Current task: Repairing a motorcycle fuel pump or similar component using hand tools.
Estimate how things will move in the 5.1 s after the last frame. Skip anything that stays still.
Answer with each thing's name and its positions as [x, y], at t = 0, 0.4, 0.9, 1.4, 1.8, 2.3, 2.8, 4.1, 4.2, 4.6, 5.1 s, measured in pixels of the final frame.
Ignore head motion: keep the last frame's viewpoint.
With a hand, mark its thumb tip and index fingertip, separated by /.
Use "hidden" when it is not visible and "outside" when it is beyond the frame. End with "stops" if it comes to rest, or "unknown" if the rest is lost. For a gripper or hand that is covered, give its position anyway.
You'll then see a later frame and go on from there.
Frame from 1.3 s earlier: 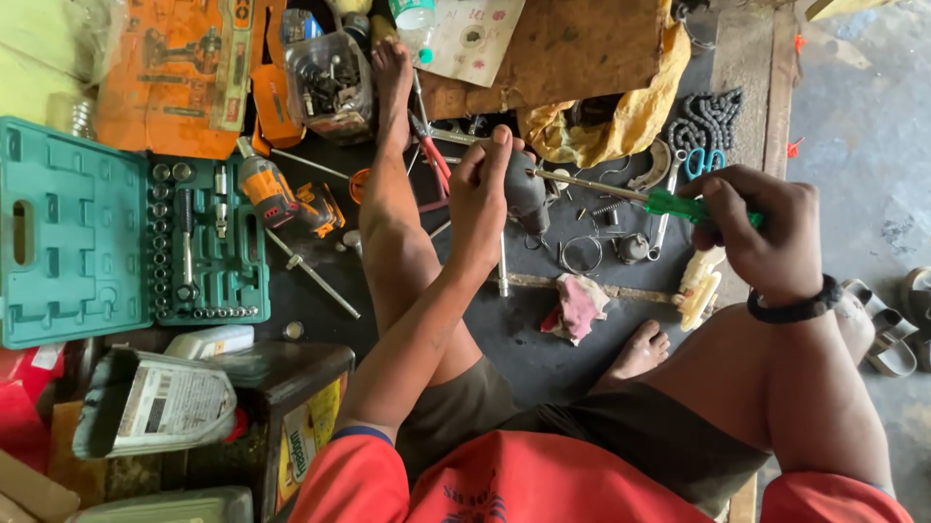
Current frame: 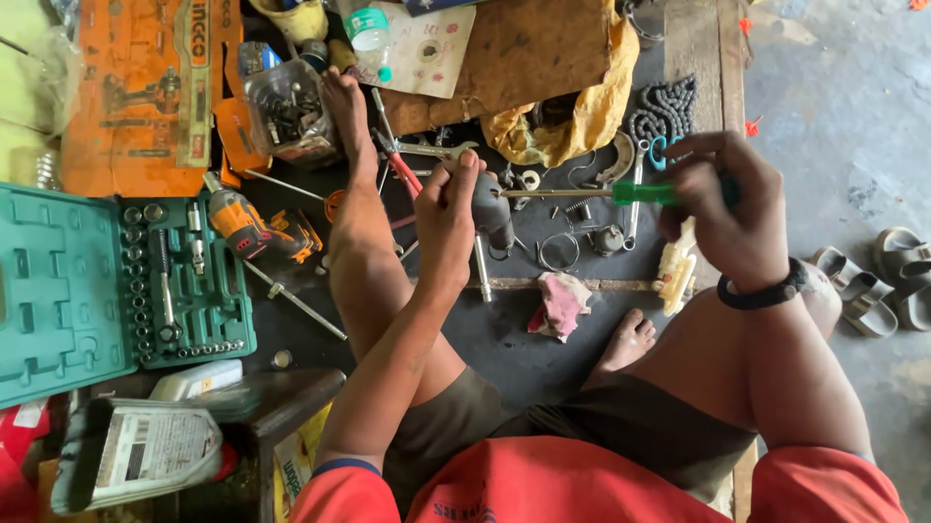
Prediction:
right hand: [665, 187]/[671, 170] [683, 174]/[667, 167] [668, 192]/[673, 175] [686, 168]/[666, 167] [682, 181]/[673, 172] [678, 180]/[659, 172] [651, 198]/[668, 170] [651, 194]/[672, 180] [657, 188]/[674, 171] [645, 197]/[674, 174] [646, 195]/[671, 173]

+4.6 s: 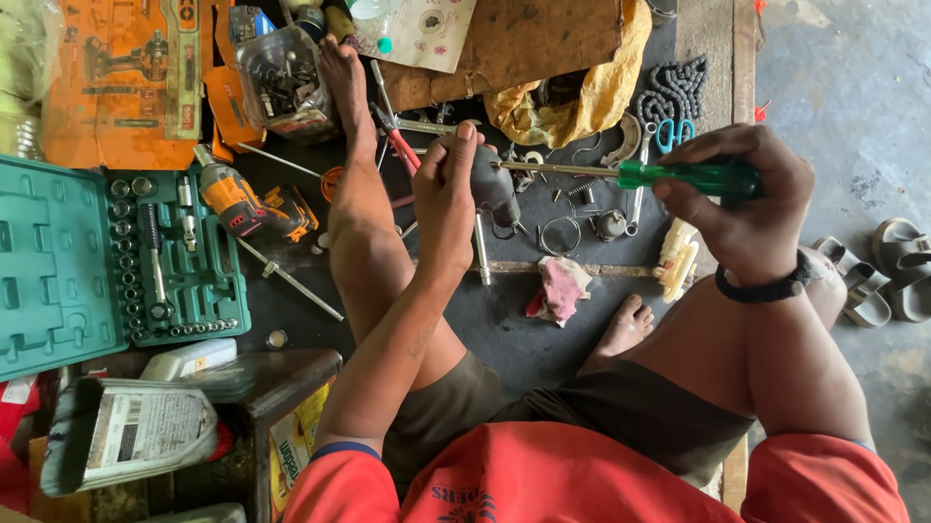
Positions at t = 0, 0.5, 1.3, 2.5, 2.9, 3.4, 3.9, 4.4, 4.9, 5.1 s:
right hand: [662, 180]/[694, 156] [662, 178]/[689, 155] [685, 153]/[692, 141] [676, 162]/[703, 148] [708, 139]/[688, 139] [697, 145]/[686, 134] [701, 147]/[682, 137] [709, 142]/[682, 137] [708, 152]/[687, 138] [699, 142]/[684, 140]

